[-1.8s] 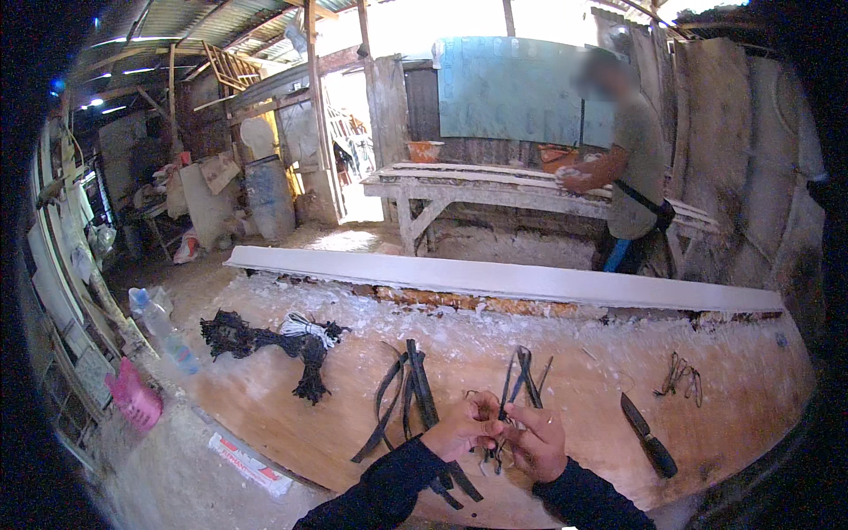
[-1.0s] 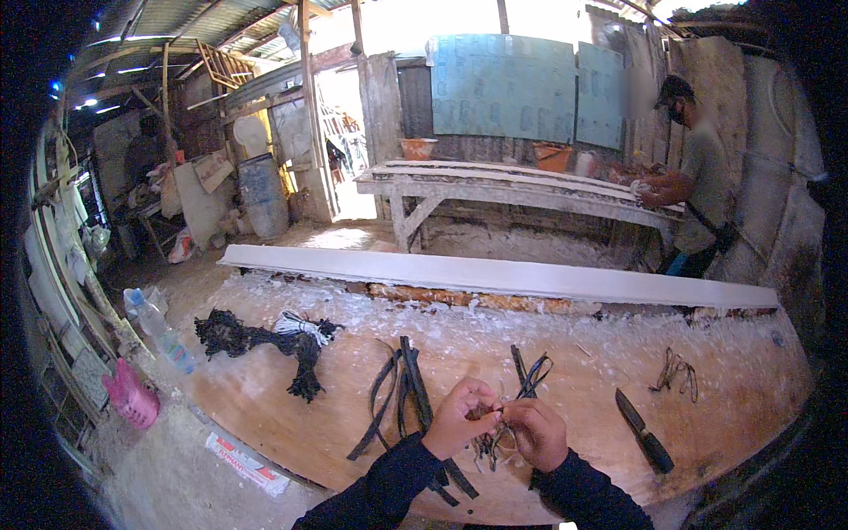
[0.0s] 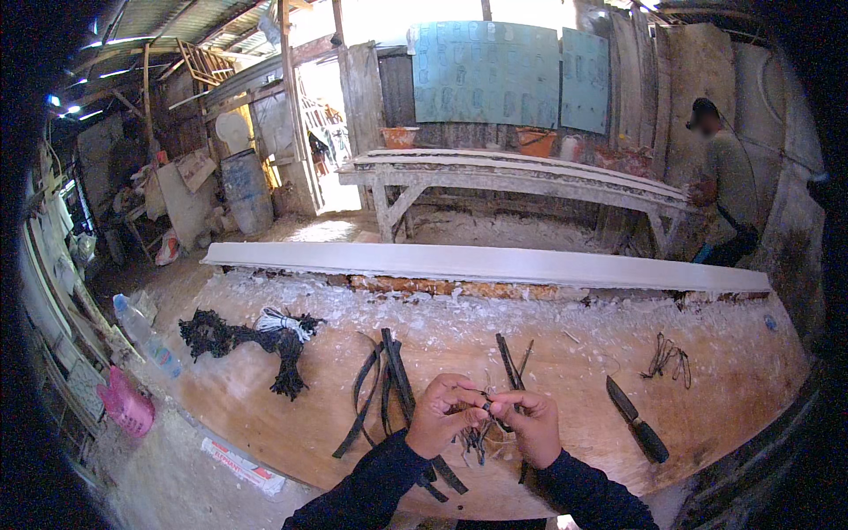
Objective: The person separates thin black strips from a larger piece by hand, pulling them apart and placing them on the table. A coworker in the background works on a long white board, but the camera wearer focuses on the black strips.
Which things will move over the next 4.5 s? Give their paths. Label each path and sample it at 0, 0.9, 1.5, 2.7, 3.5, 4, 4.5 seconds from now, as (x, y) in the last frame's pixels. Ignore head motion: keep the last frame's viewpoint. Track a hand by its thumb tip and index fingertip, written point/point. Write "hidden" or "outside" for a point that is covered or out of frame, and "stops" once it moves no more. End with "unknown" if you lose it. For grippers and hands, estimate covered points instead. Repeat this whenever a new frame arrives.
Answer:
left hand: (481, 413)/(469, 384) (479, 401)/(479, 396) (478, 401)/(480, 399) (481, 407)/(481, 405) (483, 415)/(489, 405) (481, 409)/(478, 406) (470, 394)/(468, 395)
right hand: (494, 409)/(491, 402) (495, 407)/(489, 404) (495, 406)/(492, 403) (490, 409)/(485, 406) (494, 418)/(503, 405) (491, 424)/(497, 415) (480, 421)/(486, 402)

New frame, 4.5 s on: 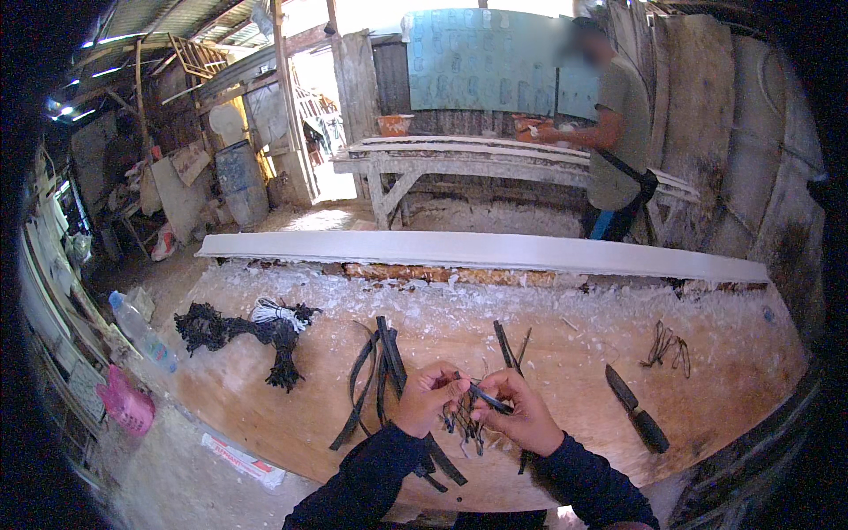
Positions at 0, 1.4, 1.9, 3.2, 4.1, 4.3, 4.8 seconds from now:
thin black strip: (486, 397) (485, 370) (484, 376) (469, 391) (496, 386) (482, 374) (465, 390)
left hand: (468, 383)/(466, 384) (464, 381)/(462, 366) (470, 383)/(459, 355) (450, 370)/(447, 363) (480, 406)/(480, 385) (455, 379)/(450, 373) (440, 375)/(443, 367)
right hand: (479, 411)/(484, 391) (524, 375)/(513, 357) (512, 392)/(500, 382) (497, 425)/(487, 416) (521, 369)/(519, 361) (507, 380)/(507, 375) (491, 421)/(481, 413)

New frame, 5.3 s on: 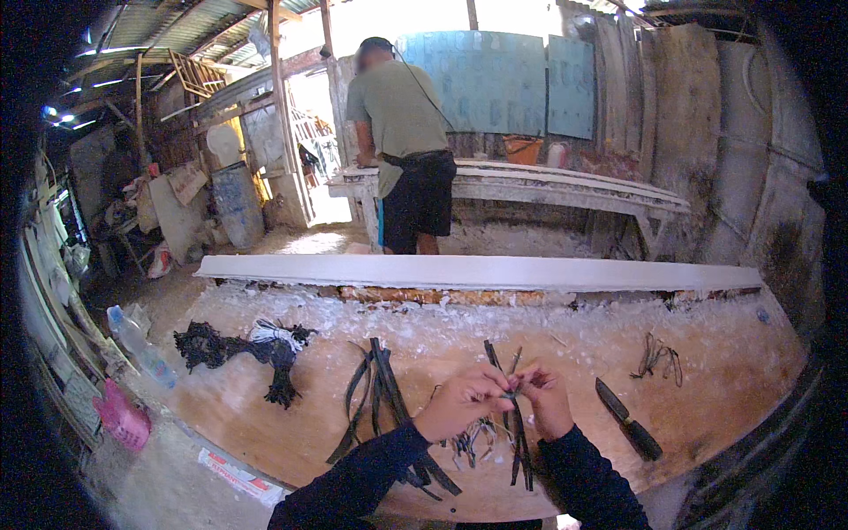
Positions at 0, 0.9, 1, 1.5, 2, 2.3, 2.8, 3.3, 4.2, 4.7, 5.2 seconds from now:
thin black strip: (511, 390) (458, 388) (465, 393) (500, 388) (476, 376) (458, 392) (475, 390) (509, 398) (483, 394) (504, 400) (449, 391)
left hand: (504, 407)/(504, 400) (451, 369)/(447, 369) (458, 375)/(454, 375) (490, 406)/(486, 402) (462, 376)/(456, 373) (450, 371)/(449, 369) (456, 378)/(457, 377) (497, 443)/(489, 438) (473, 394)/(471, 388) (493, 422)/(485, 417) (446, 368)/(445, 368)
right hand: (515, 382)/(521, 379) (468, 435)/(463, 421) (471, 434)/(468, 420) (506, 390)/(517, 392) (504, 392)/(508, 385) (471, 431)/(467, 424) (485, 413)/(492, 410) (516, 373)/(522, 372) (492, 404)/(496, 404) (516, 376)/(519, 374) (463, 435)/(454, 426)

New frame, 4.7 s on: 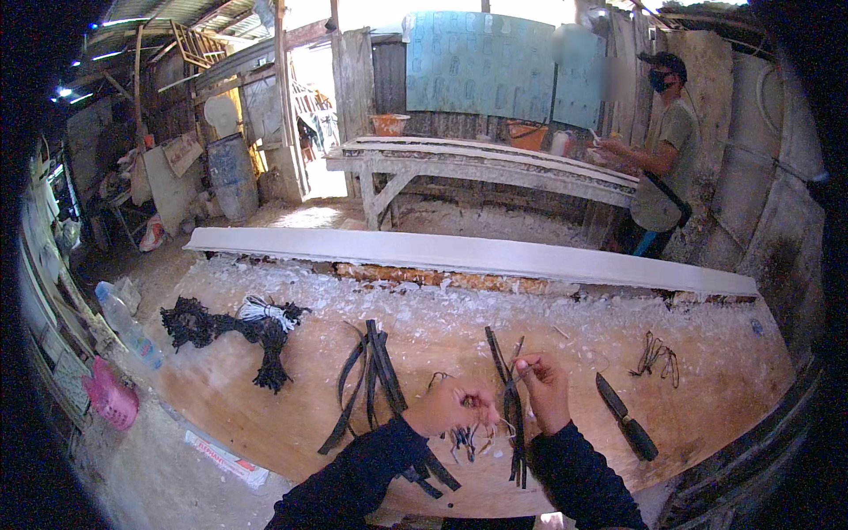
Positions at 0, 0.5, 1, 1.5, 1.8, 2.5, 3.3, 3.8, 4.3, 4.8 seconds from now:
thin black strip: (506, 392) (450, 380) (479, 378) (517, 393) (510, 390) (468, 373) (440, 382) hidden hidden hidden
left hand: (496, 415)/(487, 409) (447, 355)/(446, 355) (466, 372)/(465, 366) (510, 416)/(512, 417) (505, 420)/(500, 420) (446, 351)/(439, 360) (431, 356)/(426, 360) (443, 359)/(442, 352) (456, 373)/(468, 360) (459, 374)/(473, 359)
right hand: (519, 367)/(522, 365) (465, 428)/(455, 418) (484, 407)/(488, 401) (529, 362)/(541, 365) (526, 364)/(528, 362) (492, 392)/(495, 395) (517, 367)/(520, 379) (507, 394)/(523, 390) (498, 400)/(503, 395) (502, 402)/(500, 390)

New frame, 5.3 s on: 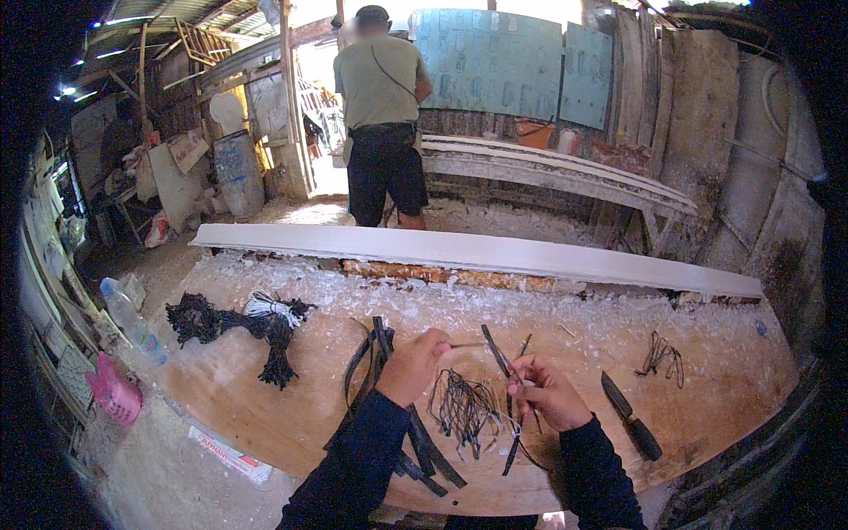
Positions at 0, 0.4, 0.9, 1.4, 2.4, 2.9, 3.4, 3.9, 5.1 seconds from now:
thin black strip: (514, 378) (502, 356) (485, 358) (473, 367) (499, 299) (472, 337) (479, 342) (480, 339) (467, 348)
left hand: (442, 349)/(441, 346) (399, 325)/(409, 317) (378, 313)/(382, 305) (359, 318)/(368, 302) (471, 365)/(471, 366) (489, 382)/(487, 383) stops
right hand: (514, 387)/(514, 372) (524, 369)/(520, 372) (528, 368)/(524, 371) (514, 384)/(508, 373) (532, 364)/(532, 363) (500, 391)/(501, 384) (498, 396)/(497, 388) (495, 394)/(496, 389) (504, 388)/(502, 384)

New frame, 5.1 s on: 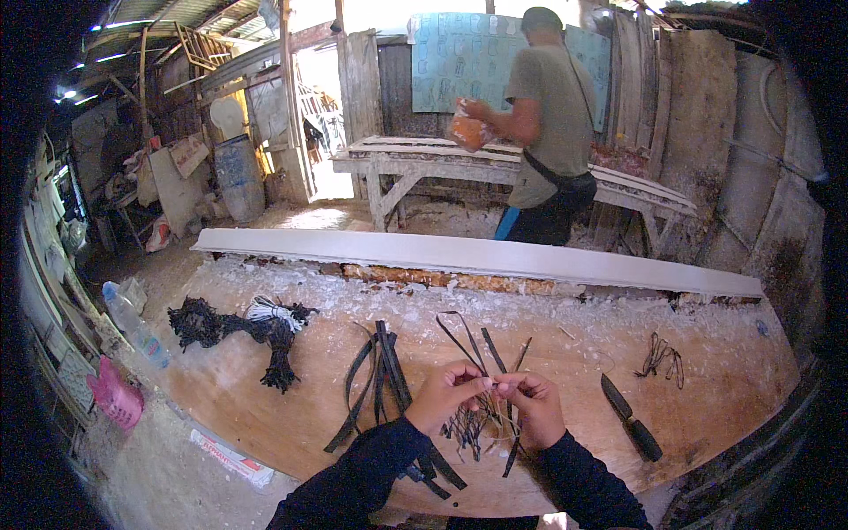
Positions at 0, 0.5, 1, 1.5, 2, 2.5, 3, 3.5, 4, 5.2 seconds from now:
thin black strip: (466, 347) (481, 353) (495, 345) (521, 370) (519, 372) (505, 391) (512, 380) (500, 380) stops
left hand: (487, 382)/(486, 384) (487, 379)/(480, 381) (491, 385)/(481, 377) (487, 390)/(481, 371) (495, 389)/(482, 361) (497, 394)/(474, 360) (491, 392)/(473, 358) (493, 386)/(485, 376) (490, 383)/(490, 377) (495, 390)/(495, 384)
right hand: (504, 387)/(502, 383) (497, 386)/(495, 392) (502, 386)/(502, 389) (497, 407)/(495, 399) (507, 387)/(509, 388) (510, 386)/(510, 388) (505, 394)/(505, 386) (501, 394)/(504, 391) (507, 388)/(501, 385) (503, 391)/(498, 380)

